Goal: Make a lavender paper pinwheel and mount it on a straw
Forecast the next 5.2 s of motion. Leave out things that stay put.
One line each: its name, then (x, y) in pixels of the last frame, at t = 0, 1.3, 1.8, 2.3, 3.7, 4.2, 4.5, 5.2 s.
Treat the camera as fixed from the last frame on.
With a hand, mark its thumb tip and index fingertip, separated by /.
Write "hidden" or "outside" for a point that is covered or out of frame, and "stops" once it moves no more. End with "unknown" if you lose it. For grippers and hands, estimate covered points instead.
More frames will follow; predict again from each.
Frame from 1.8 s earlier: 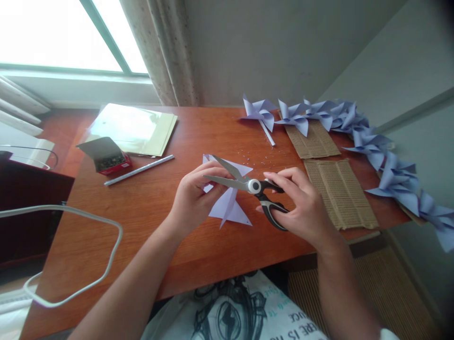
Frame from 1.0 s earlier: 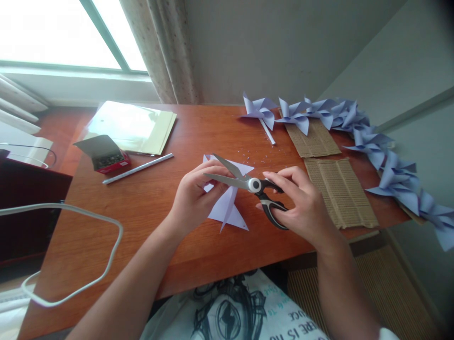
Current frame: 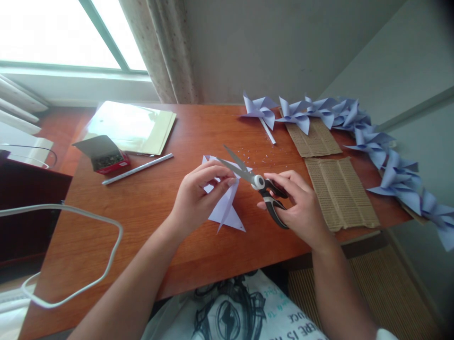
black and white scissors: (260, 183) (288, 168) (287, 173) (285, 171) (281, 175) stops
lavender paper square with diagonal cuts: (226, 197) (223, 200) (223, 201) (220, 200) (210, 201) (208, 205) stops
left hand: (236, 180)/(237, 184) (234, 177)/(231, 182) (233, 178)/(232, 183) (229, 177)/(228, 181) (219, 171)/(220, 170) (222, 170)/(219, 173) (222, 167)/(217, 174) (223, 166)/(218, 175)
right hand: (260, 202)/(263, 176) (284, 184)/(290, 174) (293, 188)/(294, 174) (292, 187)/(292, 178) (222, 171)/(219, 173) (220, 173)/(218, 178) stops

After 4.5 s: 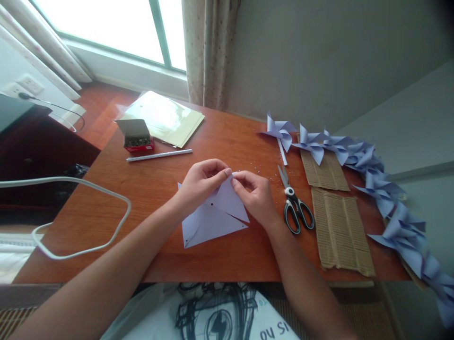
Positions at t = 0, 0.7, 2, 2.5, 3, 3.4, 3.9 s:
lavender paper square with diagonal cuts: (213, 205) (215, 206) (231, 184) (236, 185) (233, 186) (233, 190) (235, 189)
left hand: (237, 173)/(230, 178) (238, 172)/(231, 180) (219, 156)/(216, 163) (218, 153)/(215, 158) (218, 153)/(215, 156) (218, 154)/(213, 157) (218, 154)/(212, 164)
right hand: (232, 181)/(227, 183) (232, 180)/(230, 182) (277, 160)/(260, 163) (267, 160)/(262, 167) stops

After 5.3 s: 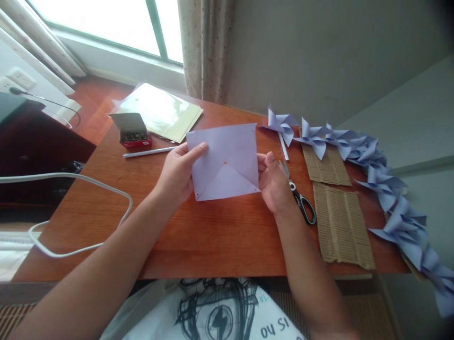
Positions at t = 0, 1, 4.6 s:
lavender paper square with diagonal cuts: (225, 162) (227, 168) (234, 191)
left hand: (212, 145)/(211, 144) (215, 150)/(217, 150) (147, 142)/(145, 146)
right hand: (270, 152)/(250, 161) (255, 160)/(250, 157) (244, 167)/(246, 164)

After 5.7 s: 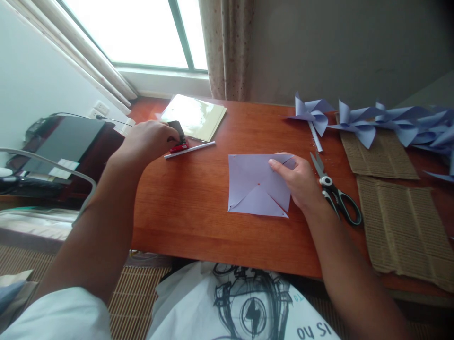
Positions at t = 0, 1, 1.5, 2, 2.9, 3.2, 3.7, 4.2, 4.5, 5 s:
lavender paper square with diagonal cuts: (259, 184) (255, 188) (255, 188) (255, 188) (251, 195) (256, 197) (257, 194) (257, 187) (256, 184) (266, 180)
small metal pin: hidden (259, 162) (258, 162) (255, 160) (249, 158) (251, 160) (251, 160) (248, 164) (247, 160) (244, 153)
right hand: (268, 160)/(270, 158) (278, 152)/(277, 149) (261, 165)/(260, 168) (271, 160)/(266, 162) (274, 170)/(272, 170) (275, 167)/(271, 169) (275, 163)/(271, 161) (279, 155)/(280, 149) (270, 163)/(276, 148) (271, 166)/(271, 161)

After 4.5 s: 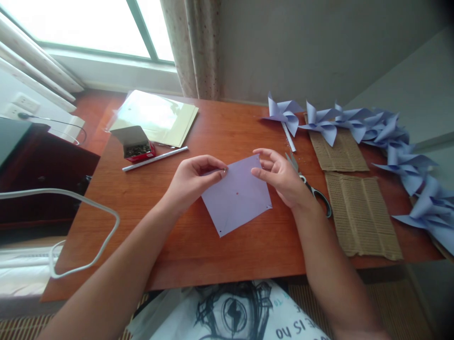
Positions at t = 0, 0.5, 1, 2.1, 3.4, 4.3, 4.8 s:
lavender paper square with diagonal cuts: (237, 193) (247, 188) (250, 185) (244, 186) (247, 178) (230, 162) (231, 162)
small metal pin: (225, 170) (221, 162) hidden hidden (247, 178) (231, 161) (233, 161)
left hand: (231, 174)/(227, 172) (224, 164)/(222, 163) (230, 174)/(227, 171) (241, 181)/(240, 174) (238, 179)/(243, 174) (225, 167)/(225, 167) (228, 167)/(226, 162)
right hand: (250, 171)/(254, 153) (250, 175)/(251, 167) (259, 167)/(260, 162) (249, 168)/(252, 164) (255, 163)/(258, 163) (220, 198)/(214, 189) (232, 184)/(230, 186)

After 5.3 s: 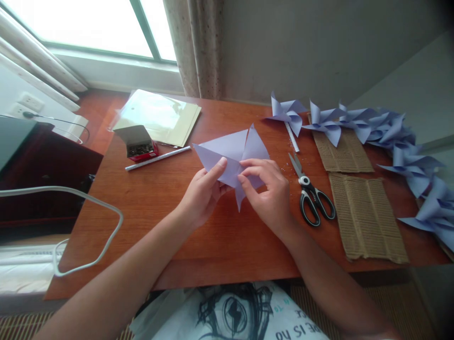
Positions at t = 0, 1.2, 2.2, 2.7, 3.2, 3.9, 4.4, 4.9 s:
lavender paper square with diagonal cuts: (236, 162) (233, 171) (234, 170) (228, 164) (227, 163) (226, 163) (233, 167) (233, 168)
left hand: (231, 160)/(235, 165) (244, 180)/(243, 169) (245, 178)/(246, 170) (230, 164)/(230, 162) (229, 164)/(227, 165) (227, 163)/(223, 162) (239, 173)/(234, 171) (242, 176)/(237, 172)
right hand: (242, 176)/(240, 179) (248, 172)/(245, 174) (248, 173)/(246, 177) (252, 178)/(241, 176) (243, 189)/(236, 192) (248, 186)/(239, 192) (237, 186)/(235, 186) (241, 178)/(239, 177)

